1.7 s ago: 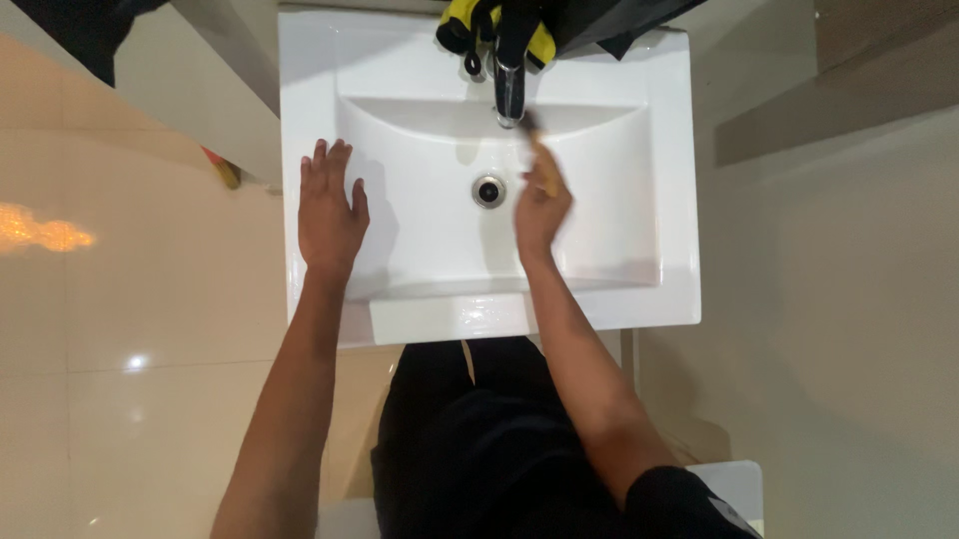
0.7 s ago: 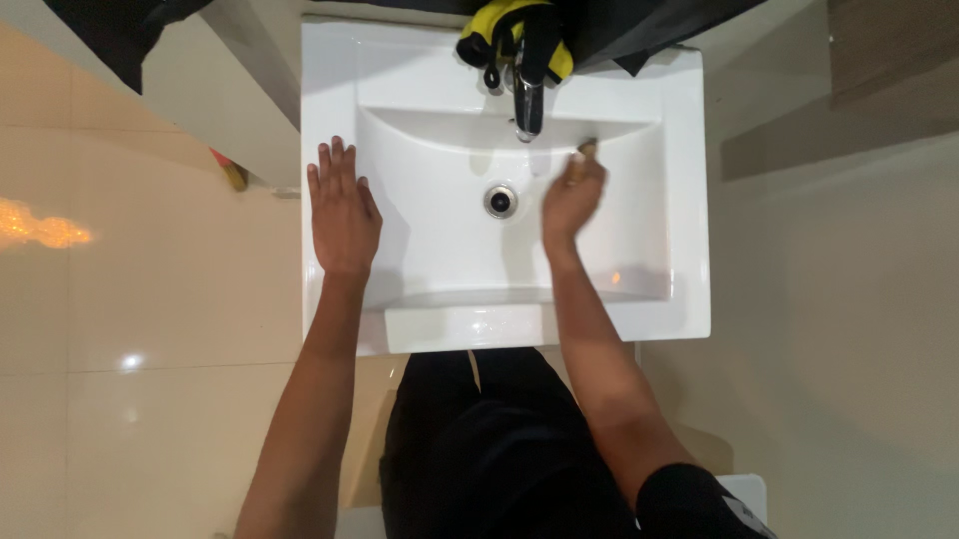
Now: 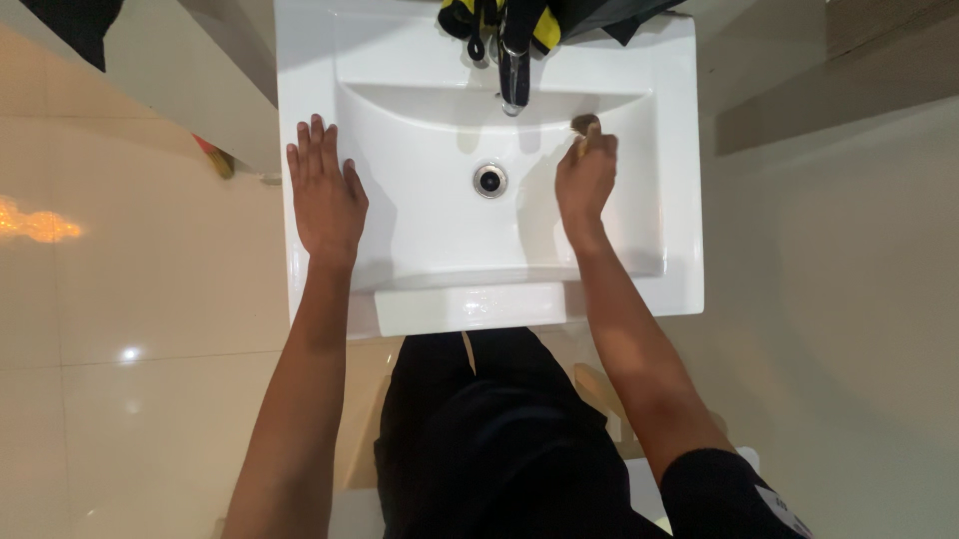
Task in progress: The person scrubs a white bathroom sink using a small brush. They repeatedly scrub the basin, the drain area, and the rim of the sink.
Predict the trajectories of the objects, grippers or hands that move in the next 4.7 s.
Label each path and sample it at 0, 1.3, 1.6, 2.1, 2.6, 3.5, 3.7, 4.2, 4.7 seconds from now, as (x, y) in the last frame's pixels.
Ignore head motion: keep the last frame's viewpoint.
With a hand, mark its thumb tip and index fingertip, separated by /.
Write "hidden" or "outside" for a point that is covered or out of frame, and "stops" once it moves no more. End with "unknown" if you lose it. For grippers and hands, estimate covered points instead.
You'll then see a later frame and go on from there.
wooden-handled paintbrush: (587, 135) (532, 238) (605, 144) (486, 230) (536, 187) (488, 199) (535, 187) (514, 183) (539, 188)
right hand: (581, 145)/(586, 133) (541, 241)/(533, 234) (597, 153)/(601, 143) (495, 220)/(491, 219) (550, 187)/(545, 182) (495, 194)/(489, 195) (536, 173)/(537, 178) (529, 178)/(522, 175) (547, 182)/(542, 184)

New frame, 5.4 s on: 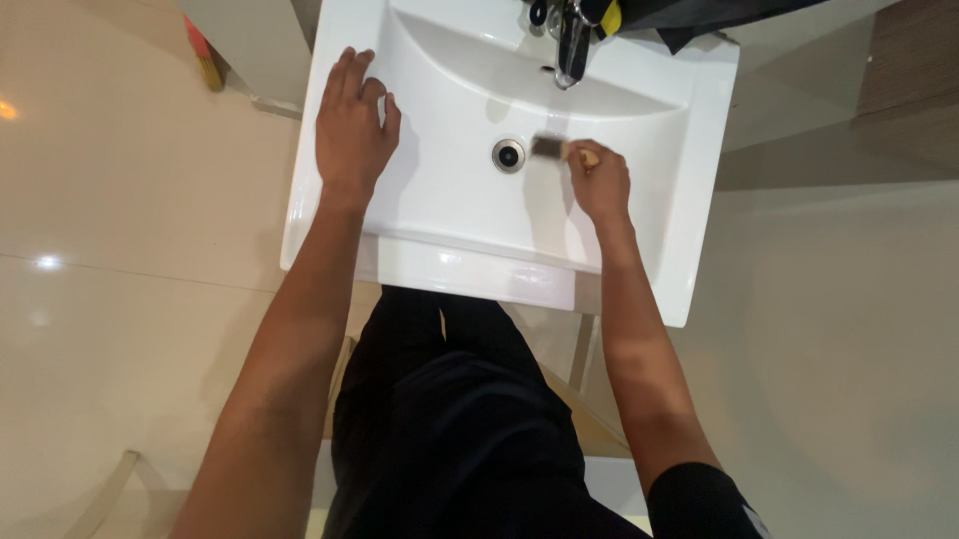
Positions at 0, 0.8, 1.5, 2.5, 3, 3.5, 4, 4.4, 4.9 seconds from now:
wooden-handled paintbrush: (568, 151) (535, 193) (564, 146) (533, 147) (576, 141) (612, 146) (633, 136) (636, 140) (647, 142)
left hand: (384, 97)/(379, 98) (383, 99)/(377, 100) (383, 97)/(378, 97) (405, 107)/(390, 121) (410, 104)/(394, 114) (410, 103)/(396, 114) (415, 101)/(402, 114) (412, 104)/(398, 117) (409, 107)/(394, 121)
right hand: (571, 156)/(566, 158) (547, 171)/(543, 179) (573, 144)/(566, 148) (544, 144)/(533, 143) (584, 140)/(577, 139) (608, 155)/(612, 141) (629, 152)/(637, 136) (626, 153)/(637, 139) (640, 149)/(647, 138)

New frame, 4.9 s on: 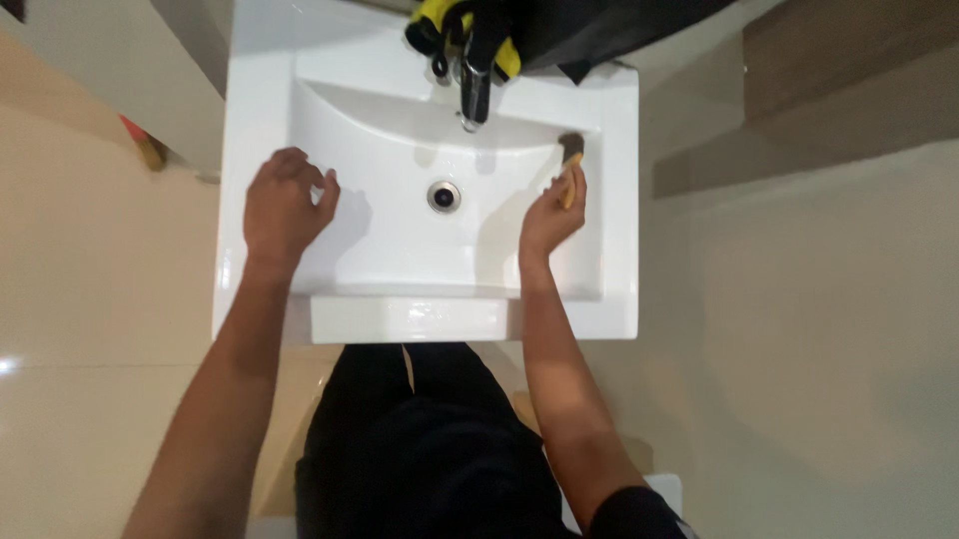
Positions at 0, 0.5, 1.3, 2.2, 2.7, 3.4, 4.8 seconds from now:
wooden-handled paintbrush: (571, 169) (512, 164) (479, 154) (378, 168) (246, 112) (243, 151) (436, 311)
left hand: (329, 173)/(317, 189) (336, 177)/(324, 190) (337, 174)/(329, 180) (368, 184)/(355, 128) (254, 125)/(247, 107) (249, 175)/(250, 152) (451, 323)/(442, 302)
right hand: (565, 177)/(571, 165) (519, 170)/(514, 159) (482, 163)/(478, 146) (377, 159)/(386, 157) (409, 185)/(398, 193) (431, 214)/(421, 228) (472, 312)/(469, 288)

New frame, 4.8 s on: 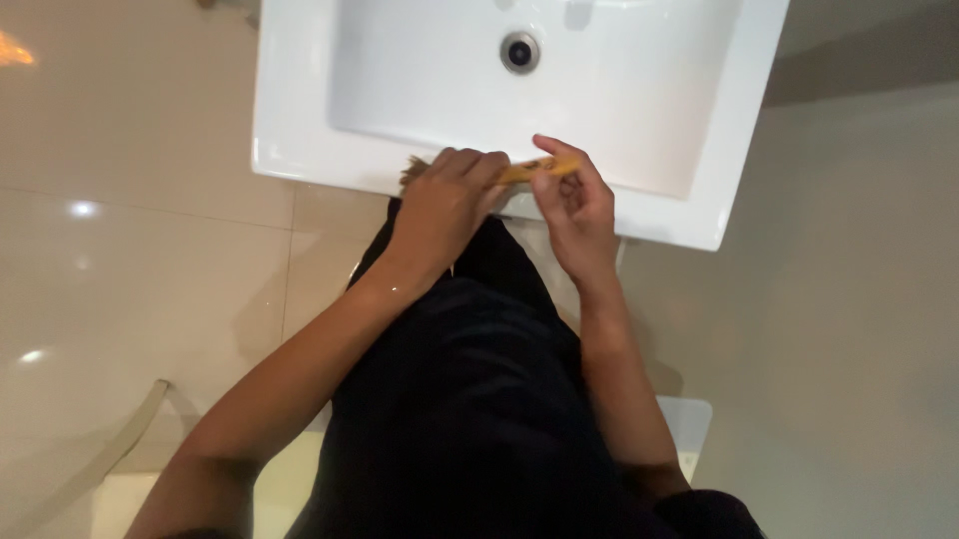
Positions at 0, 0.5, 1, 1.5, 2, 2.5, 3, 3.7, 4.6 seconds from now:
wooden-handled paintbrush: (494, 174) (709, 229) (603, 200) (656, 199) (754, 202) (746, 201) (723, 135) (764, 21) (713, 216)
left hand: (512, 189)/(502, 163) (434, 135)/(424, 111) (429, 123)/(421, 120) (465, 120)/(452, 109) (459, 120)/(448, 122) (462, 121)/(452, 123) (526, 111)/(522, 101) (520, 116)/(514, 112) (513, 101)/(506, 101)
right hand: (538, 178)/(538, 149) (765, 202)/(742, 230) (662, 177)/(640, 189) (671, 187)/(662, 193) (815, 197)/(783, 207) (770, 181)/(755, 195) (727, 132)/(717, 122) (785, 12)/(773, 17) (745, 195)/(718, 213)

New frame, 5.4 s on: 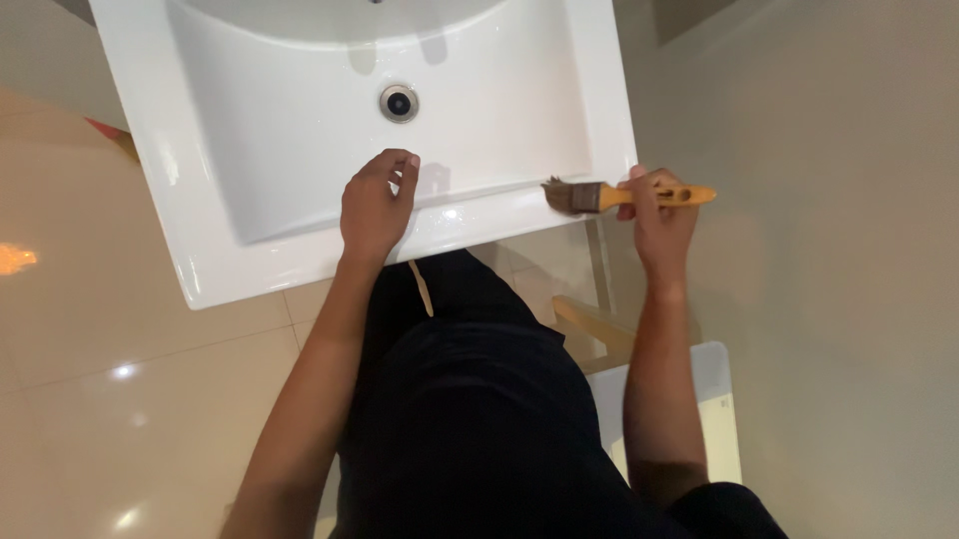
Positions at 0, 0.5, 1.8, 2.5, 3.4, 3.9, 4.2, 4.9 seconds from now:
wooden-handled paintbrush: (628, 195) (618, 190) (564, 179) (641, 172) (650, 182) (551, 197) (658, 193) (605, 171)
left hand: (415, 160)/(411, 163) (411, 159)/(409, 161) (409, 161)/(407, 164) (406, 161)/(403, 163) (395, 151)/(396, 153) (387, 149)/(392, 150) (394, 154)/(398, 155) (398, 158)/(402, 155)
right hand: (646, 174)/(636, 194) (636, 160)/(621, 180) (555, 147)/(556, 185) (658, 147)/(640, 162) (673, 157)/(659, 182) (566, 168)/(555, 189) (678, 165)/(665, 195) (612, 144)/(602, 166)

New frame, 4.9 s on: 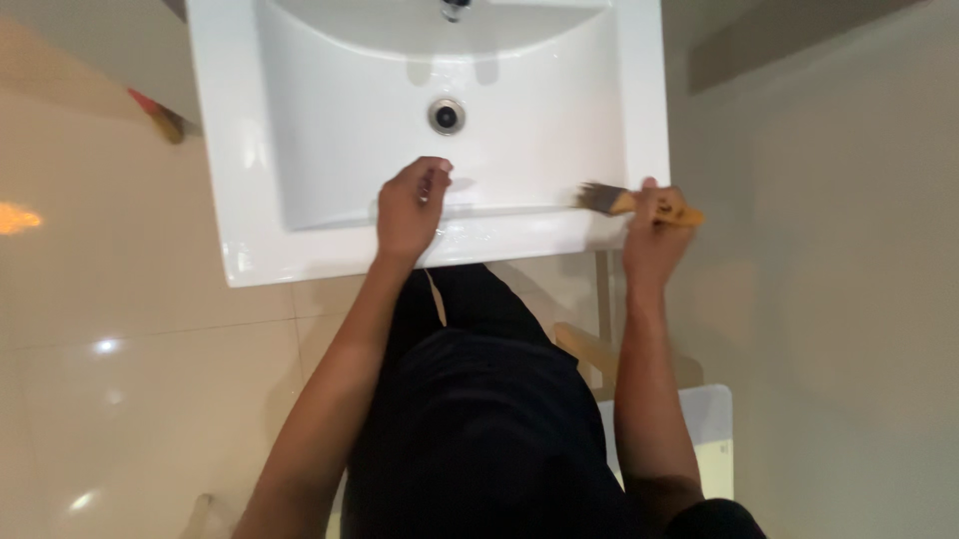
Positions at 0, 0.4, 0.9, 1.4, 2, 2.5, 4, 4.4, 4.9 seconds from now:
wooden-handled paintbrush: (638, 205) (572, 211) (572, 220) (614, 227) (688, 229) (708, 221) (692, 224) (689, 229) (658, 230)
right hand: (649, 181)/(635, 200) (577, 189)/(572, 210) (570, 199)/(568, 221) (607, 202)/(602, 229) (686, 197)/(681, 235) (714, 196)/(694, 219) (681, 201)/(687, 211) (648, 215)/(658, 209) (625, 214)/(625, 206)

